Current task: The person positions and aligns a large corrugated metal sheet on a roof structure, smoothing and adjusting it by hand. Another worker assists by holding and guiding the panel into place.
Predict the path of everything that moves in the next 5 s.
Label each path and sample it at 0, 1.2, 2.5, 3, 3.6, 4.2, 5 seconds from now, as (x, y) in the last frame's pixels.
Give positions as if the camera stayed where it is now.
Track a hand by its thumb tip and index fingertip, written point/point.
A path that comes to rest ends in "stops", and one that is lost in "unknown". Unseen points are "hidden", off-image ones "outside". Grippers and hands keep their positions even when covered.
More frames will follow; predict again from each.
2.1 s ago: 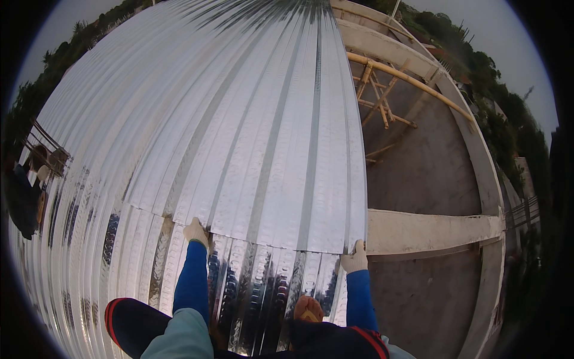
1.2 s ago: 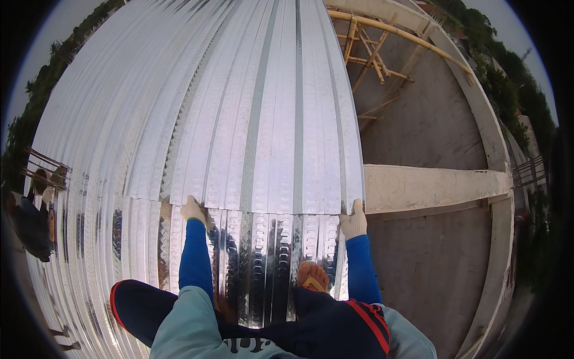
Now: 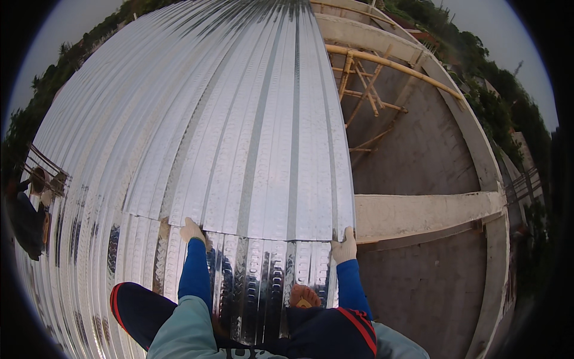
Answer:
corrugated metal sheet: (257, 130) (280, 148) (278, 151) (277, 152) (275, 152) (256, 134) (266, 147)
left hand: (185, 218)/(191, 228) (170, 205)/(176, 214) (166, 205)/(174, 215) (164, 206)/(171, 216) (164, 209)/(169, 217) (178, 220)/(179, 224) (174, 216)/(175, 219)
right hand: (332, 238)/(345, 228) (342, 237)/(339, 236) (348, 238)/(348, 224) (347, 239)/(349, 225) (347, 244)/(348, 228) (404, 194)/(417, 178) (358, 236)/(354, 230)

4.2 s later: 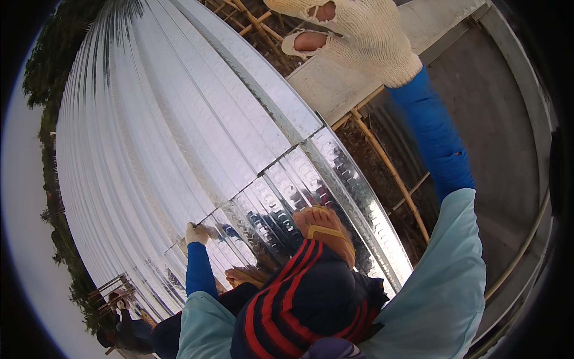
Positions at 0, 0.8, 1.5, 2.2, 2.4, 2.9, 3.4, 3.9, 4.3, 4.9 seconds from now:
corrugated metal sheet: (184, 103) (183, 114) (185, 115) (182, 94) (175, 100) (185, 100) (182, 96) (162, 112) (169, 108) (177, 117)
right hand: (301, 44)/(289, 12) (329, 115)/(321, 112) (331, 127)/(319, 110) (329, 128)/(319, 110) (330, 128)/(320, 110) (266, 9)/outside (299, 52)/(295, 31) (318, 109)/(323, 101) (324, 102)/(334, 99) (325, 100)/(333, 95)

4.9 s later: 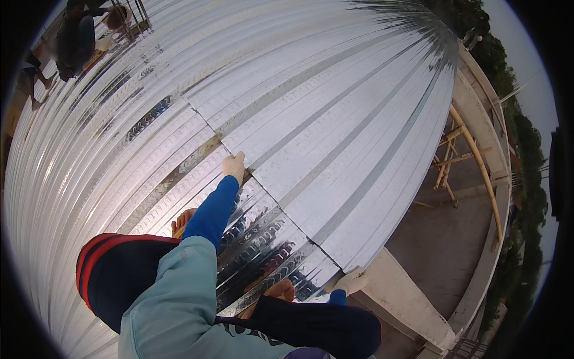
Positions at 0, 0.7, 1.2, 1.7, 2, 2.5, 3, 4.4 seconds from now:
corrugated metal sheet: (345, 135) (348, 113) (353, 118) (353, 119) (352, 119) (352, 121) (355, 123) (343, 164)
left hand: (231, 152)/(233, 161) (229, 151)/(230, 160) (228, 150)/(229, 159) (229, 150)/(230, 159) (228, 150)/(228, 159) (229, 150)/(230, 158) (230, 150)/(231, 158) (224, 143)/(221, 151)

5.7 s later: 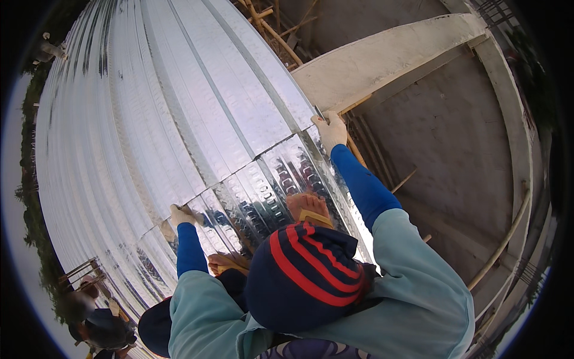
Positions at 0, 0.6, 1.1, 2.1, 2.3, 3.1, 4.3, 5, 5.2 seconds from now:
corrugated metal sheet: (175, 94) (188, 100) (202, 116) (217, 114) (207, 122) (203, 111) (199, 97) (200, 91) (202, 93)
left hand: (179, 202)/(184, 208) (182, 201)/(184, 206) (177, 205)/(183, 209) (187, 206)/(189, 211) (182, 207)/(188, 210) (181, 200)/(190, 208) (190, 175)/(177, 182) (298, 139)/(281, 112) (300, 141)/(281, 110)
right hand: (317, 118)/(325, 117) (323, 116)/(330, 111) (330, 120)/(334, 119) (324, 103)/(336, 107) (324, 102)/(336, 103) (327, 94)/(338, 94) (372, 124)/(380, 122) (354, 153)/(358, 143) (337, 116)/(334, 105)

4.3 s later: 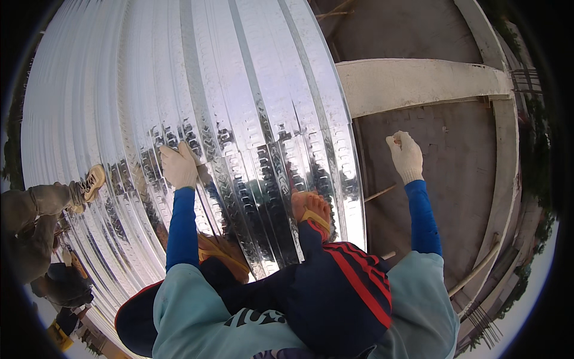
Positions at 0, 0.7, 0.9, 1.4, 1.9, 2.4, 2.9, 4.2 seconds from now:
corrugated metal sheet: (215, 58) (225, 52) (226, 55) (217, 61) (226, 63) (232, 57) (241, 48) (238, 53)
left hand: (183, 142)/(167, 147) (314, 134)/(305, 101) (316, 137)/(306, 99) (315, 133)/(306, 99) (313, 131)/(306, 99) (312, 132)/(307, 98) (316, 136)/(307, 104) (312, 138)/(307, 100)
right hand: (389, 140)/(397, 141) (362, 162)/(368, 153) (357, 122)/(358, 109) (343, 139)/(345, 117) (356, 115)/(352, 104) (353, 99)/(342, 90) (348, 91)/(341, 86) (354, 89)/(349, 82)

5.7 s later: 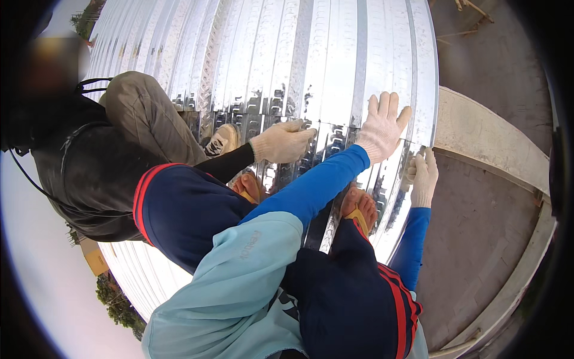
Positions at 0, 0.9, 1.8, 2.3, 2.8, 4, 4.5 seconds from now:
corrugated metal sheet: (323, 40) (330, 33) outside (325, 22) (312, 31) (311, 32) (302, 37)
left hand: (398, 138)/(405, 107) (388, 125)/(401, 102) (409, 101)/(419, 82) (398, 100)/(413, 83) (404, 130)/(407, 104) (398, 83)/(372, 53) (392, 86)/(365, 54)
right hand: (416, 156)/(423, 145) (426, 127)/(433, 127) (440, 89)/(440, 97) (431, 91)/(434, 104) (431, 93)/(431, 104) (433, 89)/(434, 101) (431, 91)/(428, 102)

